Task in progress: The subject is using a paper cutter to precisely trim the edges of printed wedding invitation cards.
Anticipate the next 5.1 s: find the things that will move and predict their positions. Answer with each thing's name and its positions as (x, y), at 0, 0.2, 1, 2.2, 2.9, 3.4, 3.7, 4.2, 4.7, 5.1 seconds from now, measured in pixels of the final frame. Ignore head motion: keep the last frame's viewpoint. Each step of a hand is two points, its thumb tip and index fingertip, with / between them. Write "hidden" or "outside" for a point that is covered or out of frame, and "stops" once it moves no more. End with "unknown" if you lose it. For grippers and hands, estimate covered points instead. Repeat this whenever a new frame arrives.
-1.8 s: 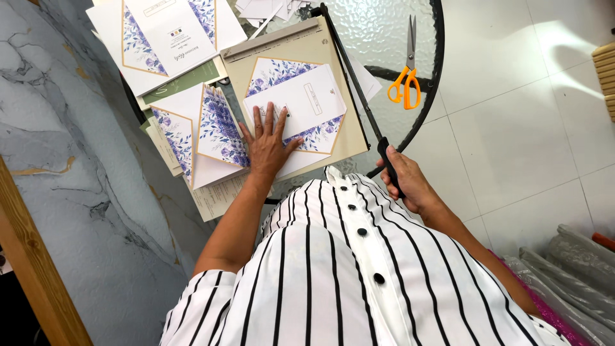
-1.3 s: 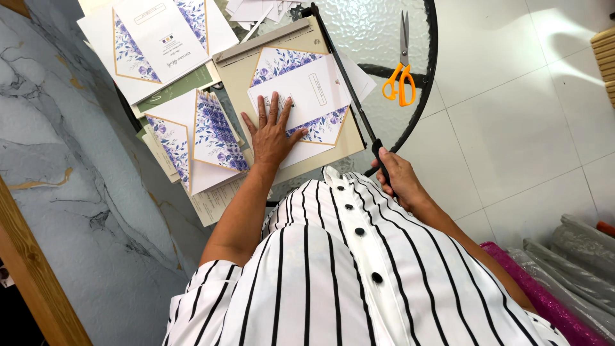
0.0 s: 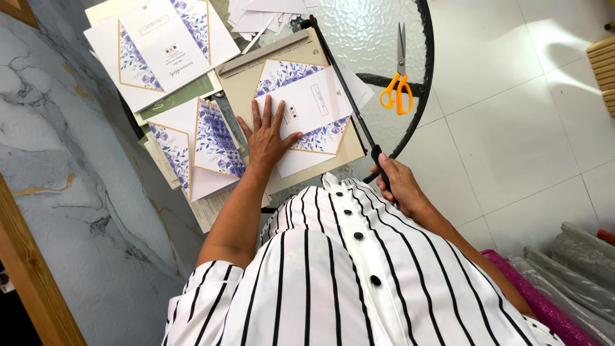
purple floral invitation card: (303, 108) (303, 109) (302, 110) (303, 109) (303, 108) (303, 108) (303, 109) (303, 110) (297, 112) (300, 120)
left hand: (301, 133)/(284, 102) (301, 134)/(285, 103) (301, 136)/(285, 104) (301, 135)/(283, 103) (302, 136)/(286, 104) (303, 136)/(287, 104) (303, 136)/(287, 105) (303, 137)/(287, 106) (296, 140)/(280, 111) (308, 151)/(298, 138)

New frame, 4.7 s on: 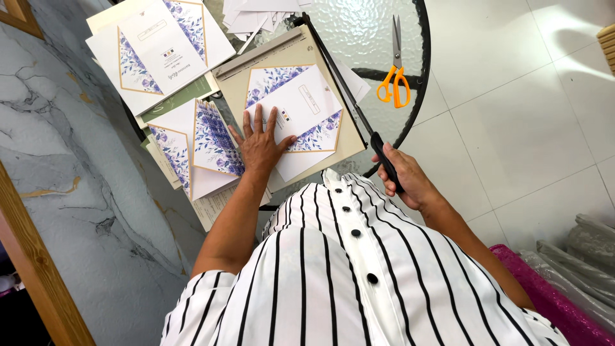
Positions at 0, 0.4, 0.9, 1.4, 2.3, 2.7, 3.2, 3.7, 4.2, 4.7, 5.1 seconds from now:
left hand: (293, 138)/(276, 109) (305, 148)/(296, 135) (302, 129)/(299, 109) (305, 139)/(290, 110) (304, 126)/(294, 92) stops
right hand: (386, 143)/(374, 160) (386, 141)/(374, 158) (385, 140)/(373, 157) (384, 142)/(373, 157) (383, 145)/(373, 159) (383, 145)/(371, 159) (382, 146)/(370, 159) (380, 148)/(370, 160) (379, 146)/(370, 160) (377, 146)/(369, 165) (374, 149)/(368, 167)

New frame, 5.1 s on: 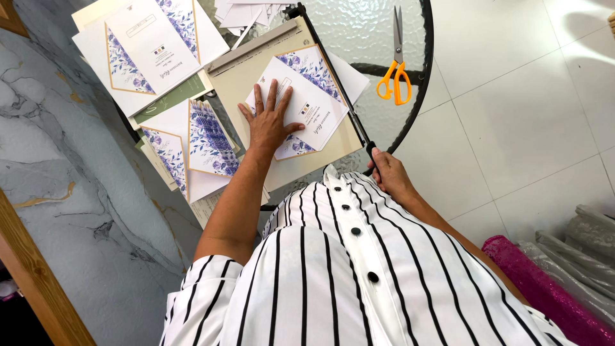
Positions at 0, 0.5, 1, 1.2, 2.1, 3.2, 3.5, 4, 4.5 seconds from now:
purple floral invitation card: (296, 102) (296, 102) (296, 102) (296, 102) (295, 103) (290, 117) (290, 112) (293, 105) (293, 104)
black paper cutter blade arm: (346, 97) (345, 96) (343, 96) (344, 96) (344, 97) (350, 110) (350, 109) (346, 103) (344, 100)
left hand: (303, 124)/(290, 88) (303, 125)/(291, 88) (303, 126)/(290, 88) (304, 125)/(291, 88) (303, 126)/(288, 88) (284, 145)/(273, 121) (294, 144)/(277, 116) (292, 134)/(278, 107) (292, 134)/(278, 106)

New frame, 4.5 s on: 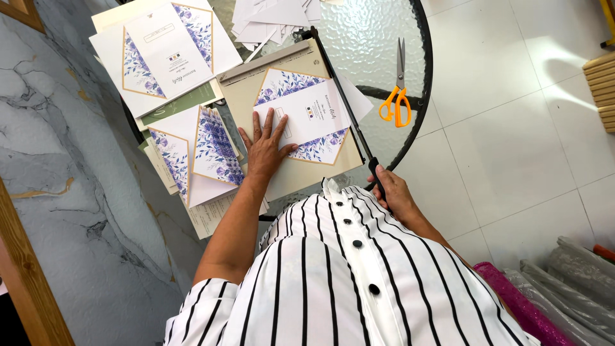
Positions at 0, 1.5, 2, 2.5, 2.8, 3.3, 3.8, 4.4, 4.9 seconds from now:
purple floral invitation card: (302, 115) (303, 115) (303, 114) (304, 115) (305, 115) (305, 117) (300, 135) (295, 137) (293, 137)
black paper cutter blade arm: (352, 115) (354, 109) (354, 107) (352, 109) (353, 109) (365, 114) (363, 119) stops
left hand: (298, 144)/(287, 116) (303, 147)/(290, 116) (302, 146)/(289, 116) (303, 147)/(290, 117) (302, 147)/(290, 116) (303, 148)/(290, 118) (284, 157)/(268, 128) (273, 158)/(236, 131) (274, 161)/(239, 136)
right hand: (379, 165)/(369, 180) (378, 165)/(369, 179) (375, 167)/(368, 180) (373, 168)/(366, 181) (373, 168)/(366, 182) (384, 165)/(372, 180) (408, 121)/(408, 128) (392, 114)/(409, 107) (399, 129)/(411, 110)

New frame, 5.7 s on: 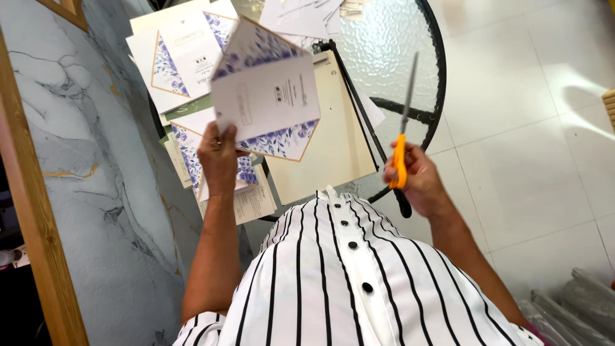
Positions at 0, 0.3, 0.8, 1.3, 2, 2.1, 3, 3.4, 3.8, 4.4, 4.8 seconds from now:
purple floral invitation card: (266, 94) (224, 64) (245, 82) (259, 89) (264, 90) (265, 90) (267, 91) (267, 91) (269, 92) (273, 97) (272, 98)
orange-handled scissors: (403, 130) (357, 158) (351, 149) (353, 149) stops
left hand: (231, 128)/(232, 124) (197, 120)/(198, 121) (214, 137)/(214, 136) (226, 137)/(227, 136) (229, 136)/(230, 134) (231, 137)/(230, 134) (233, 136)/(232, 134) (232, 136)/(232, 134) (233, 137)/(234, 134) (237, 139)/(238, 137) (236, 141)/(236, 139)
right hand: (389, 172)/(394, 146) (364, 198)/(353, 173) (356, 187)/(347, 164) (359, 183)/(347, 164) (357, 181)/(350, 159) (356, 182)/(351, 159) (352, 183)/(350, 160) stops

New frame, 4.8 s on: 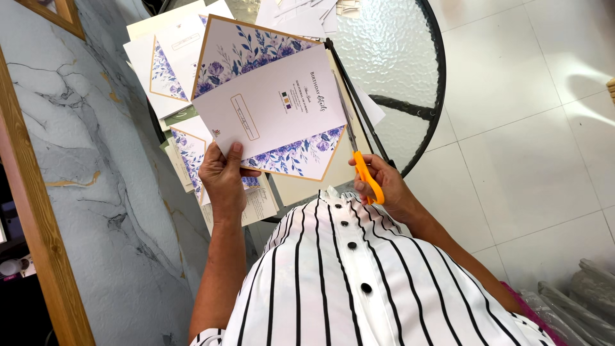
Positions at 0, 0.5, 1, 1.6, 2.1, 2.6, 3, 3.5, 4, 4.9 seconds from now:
purple floral invitation card: (270, 101) (270, 99) (272, 98) (272, 98) (270, 95) (281, 103) (283, 107) (278, 108) (312, 137) (292, 112)
orange-handled scissors: (356, 148) (356, 149) (356, 149) (359, 150) (373, 131) (392, 94) (377, 94) (402, 86) (422, 75) (413, 101)
left hand: (235, 145)/(235, 143) (235, 144)/(236, 140) (238, 143)/(238, 141) (238, 144)/(238, 142) (236, 142)/(235, 140) (244, 140)/(244, 137) (246, 141)/(246, 138) (240, 142)/(240, 137) (274, 159)/(274, 153) (254, 145)/(254, 140)
right hand: (352, 186)/(351, 163) (355, 184)/(352, 163) (352, 186)/(352, 163) (357, 185)/(355, 163) (364, 166)/(365, 148) (369, 142)/(379, 113) (355, 142)/(368, 110) (372, 128)/(398, 94) (402, 111)/(425, 87) (393, 135)/(411, 117)

